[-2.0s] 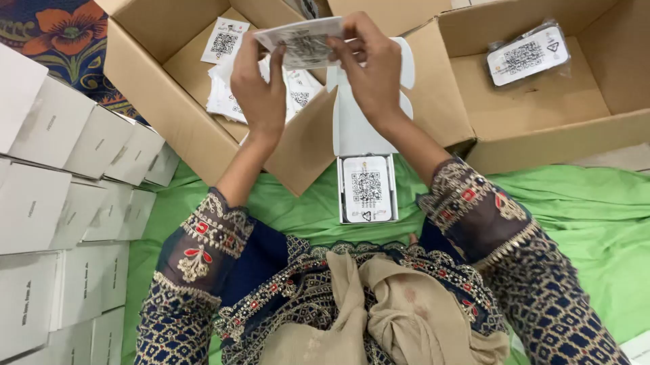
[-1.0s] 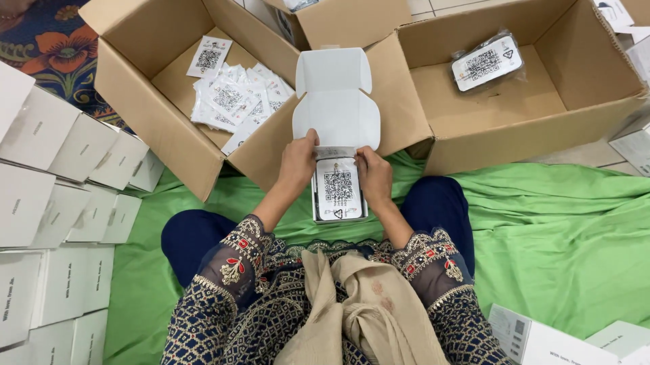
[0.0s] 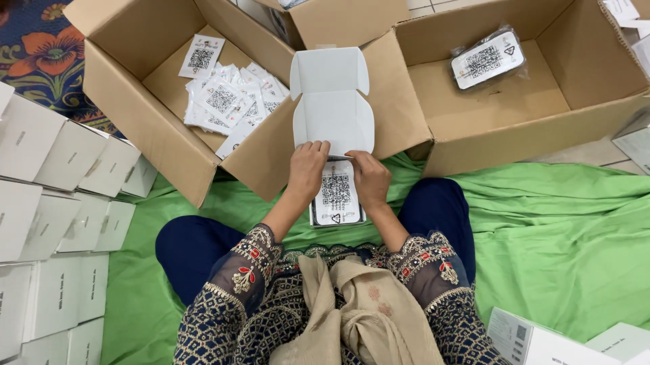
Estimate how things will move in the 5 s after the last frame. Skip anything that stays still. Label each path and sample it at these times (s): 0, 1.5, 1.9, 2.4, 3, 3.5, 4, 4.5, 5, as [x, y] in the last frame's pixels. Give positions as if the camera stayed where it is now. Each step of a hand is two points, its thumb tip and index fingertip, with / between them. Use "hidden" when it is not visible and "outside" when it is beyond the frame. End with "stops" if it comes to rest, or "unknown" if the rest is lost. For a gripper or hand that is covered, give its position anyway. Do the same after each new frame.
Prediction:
white JioVoiceBox product box: [336, 187] [339, 188] [338, 194] [339, 203] [340, 208] [347, 184] [348, 177] [348, 174] [349, 180]
left hand: [318, 160]/[325, 151] [308, 151]/[320, 156] [314, 165]/[316, 157] [326, 181]/[308, 162] [339, 203]/[325, 193] [322, 152]/[323, 150] [320, 144]/[333, 146] [318, 140]/[334, 143] [328, 160]/[316, 138]
right hand: [350, 158]/[349, 153] [368, 147]/[358, 145] [359, 159]/[357, 144] [353, 181]/[373, 160] [345, 205]/[364, 191] [373, 141]/[367, 154] [380, 143]/[365, 149] [377, 134]/[365, 143] [361, 150]/[362, 126]

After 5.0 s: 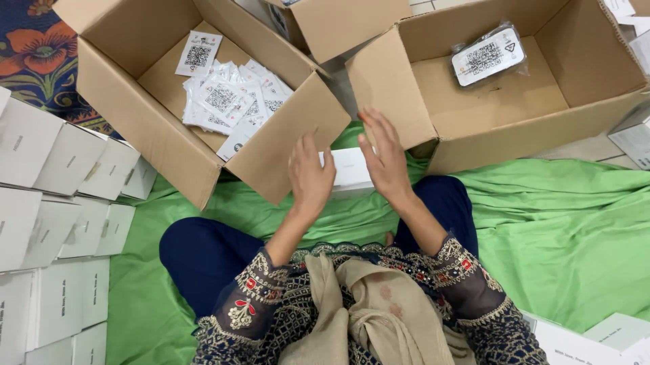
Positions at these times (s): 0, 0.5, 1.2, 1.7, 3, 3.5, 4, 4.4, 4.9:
white JioVoiceBox product box: [348, 172] [348, 171] [333, 186] [51, 264] [26, 337] [108, 302] stops
white JioVoiceBox product box: [569, 345] [569, 345] [569, 345] [569, 345] [569, 345] [569, 345] [569, 345] [534, 328] [602, 239]
left hand: [325, 152]/[312, 130] [334, 140]/[331, 142] [307, 164]/[327, 169] [22, 282]/[5, 248] [76, 267]/[76, 253] [323, 114]/[321, 94] [585, 170]/[596, 147] [567, 342]/[575, 308] [596, 254]/[563, 227]
right hand: [357, 142]/[358, 118] [356, 141]/[362, 139] [356, 165]/[355, 150] [88, 256]/[105, 208] [104, 287]/[114, 269] [340, 128]/[358, 100] [611, 149]/[640, 132] [617, 361]/[632, 274] [607, 282]/[605, 220]

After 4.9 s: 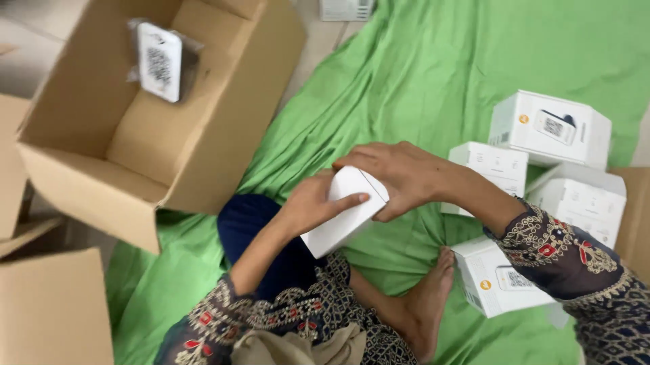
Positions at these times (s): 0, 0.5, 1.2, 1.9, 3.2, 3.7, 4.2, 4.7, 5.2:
white JioVoiceBox product box: [343, 211] outside outside outside outside stops
plastic-wrapped QR speaker device: [159, 62] [159, 62] [159, 62] [159, 62] [159, 62] [133, 60] [94, 106] outside [142, 338]
left hand: [364, 203]/[342, 180] outside outside/[118, 364] [169, 339]/[155, 333] [39, 204]/[22, 200] [131, 87]/[139, 89] [28, 109]/[54, 106] outside [90, 330]/[109, 322]
right hand: [386, 225]/[342, 174] [131, 356]/outside outside outside [63, 198]/[51, 186] [127, 40]/[131, 14] [119, 94]/[131, 95] [42, 357]/outside [127, 324]/[128, 314]

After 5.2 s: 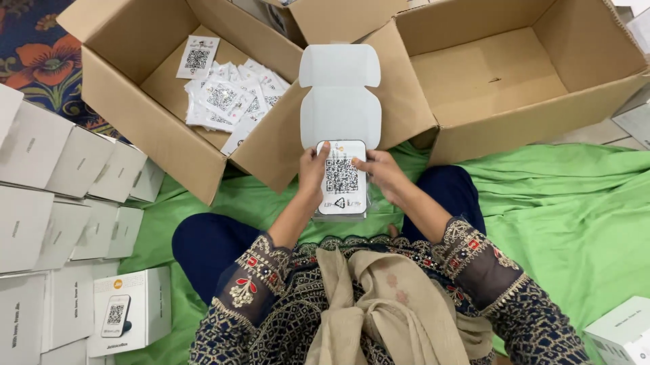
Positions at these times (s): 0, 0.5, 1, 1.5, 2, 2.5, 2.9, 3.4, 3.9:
plastic-wrapped QR speaker device: [342, 177] [341, 186] [339, 188] [340, 188] [340, 191] [341, 189] [340, 187] [339, 186] [333, 184]
left hand: [327, 144]/[330, 151] [331, 180]/[321, 168] [328, 179]/[315, 158] [321, 174]/[321, 157] [326, 177]/[321, 158] [324, 175]/[320, 157] [325, 175]/[320, 155] [327, 168]/[321, 155] [312, 153]/[316, 139]
right hand: [352, 161]/[349, 157] [350, 170]/[360, 170] [344, 210]/[348, 164] [366, 210]/[343, 165] [356, 189]/[340, 163] [357, 181]/[341, 166] [366, 206]/[336, 163] [357, 192]/[333, 161] [333, 152]/[325, 150]

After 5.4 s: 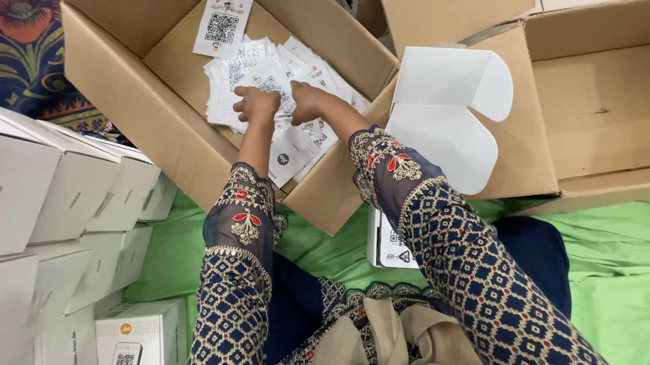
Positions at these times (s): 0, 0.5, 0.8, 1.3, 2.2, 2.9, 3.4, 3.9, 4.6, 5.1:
QR code card in plastic sleeve: [268, 89] [280, 41] [362, 104] [417, 206] [409, 213] [412, 209] [414, 211] [414, 222] [415, 216] [418, 217]
left hand: [277, 99]/[240, 94] [286, 60]/[281, 58] [323, 123]/[320, 118] [389, 205]/[387, 203] [382, 212]/[386, 208] [382, 209]/[386, 204] [387, 215]/[385, 209] [397, 220]/[397, 218] [387, 213]/[392, 206] [386, 211]/[392, 209]
right hand: [295, 125]/[297, 81] [297, 64]/[297, 46] [405, 122]/[407, 100] [439, 215]/[440, 214] [436, 226]/[441, 223] [434, 224]/[441, 222] [434, 226]/[444, 227] [446, 234]/[445, 230] [432, 236]/[442, 229] [438, 231]/[438, 229]

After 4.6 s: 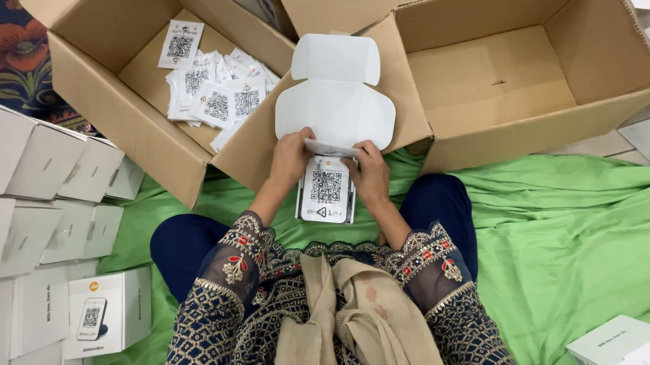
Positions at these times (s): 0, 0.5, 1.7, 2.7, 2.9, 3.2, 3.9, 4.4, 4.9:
white JioVoiceBox product box: [326, 185] [326, 185] [329, 177] [337, 183] [338, 185] [335, 197] [348, 166] [347, 159] [340, 154]
left hand: [308, 149]/[310, 141] [308, 149]/[310, 144] [307, 129]/[291, 118] [294, 143]/[315, 149] [307, 149]/[317, 153] [321, 184]/[306, 157] [317, 142]/[327, 145] [310, 136]/[323, 134] [304, 141]/[315, 143]
right hand: [344, 161]/[350, 154] [350, 158]/[349, 156] [384, 128]/[397, 120] [384, 145]/[362, 151] [379, 149]/[364, 154] [351, 190]/[372, 153] [371, 138]/[364, 146] [365, 118]/[362, 128] [356, 108]/[349, 123]

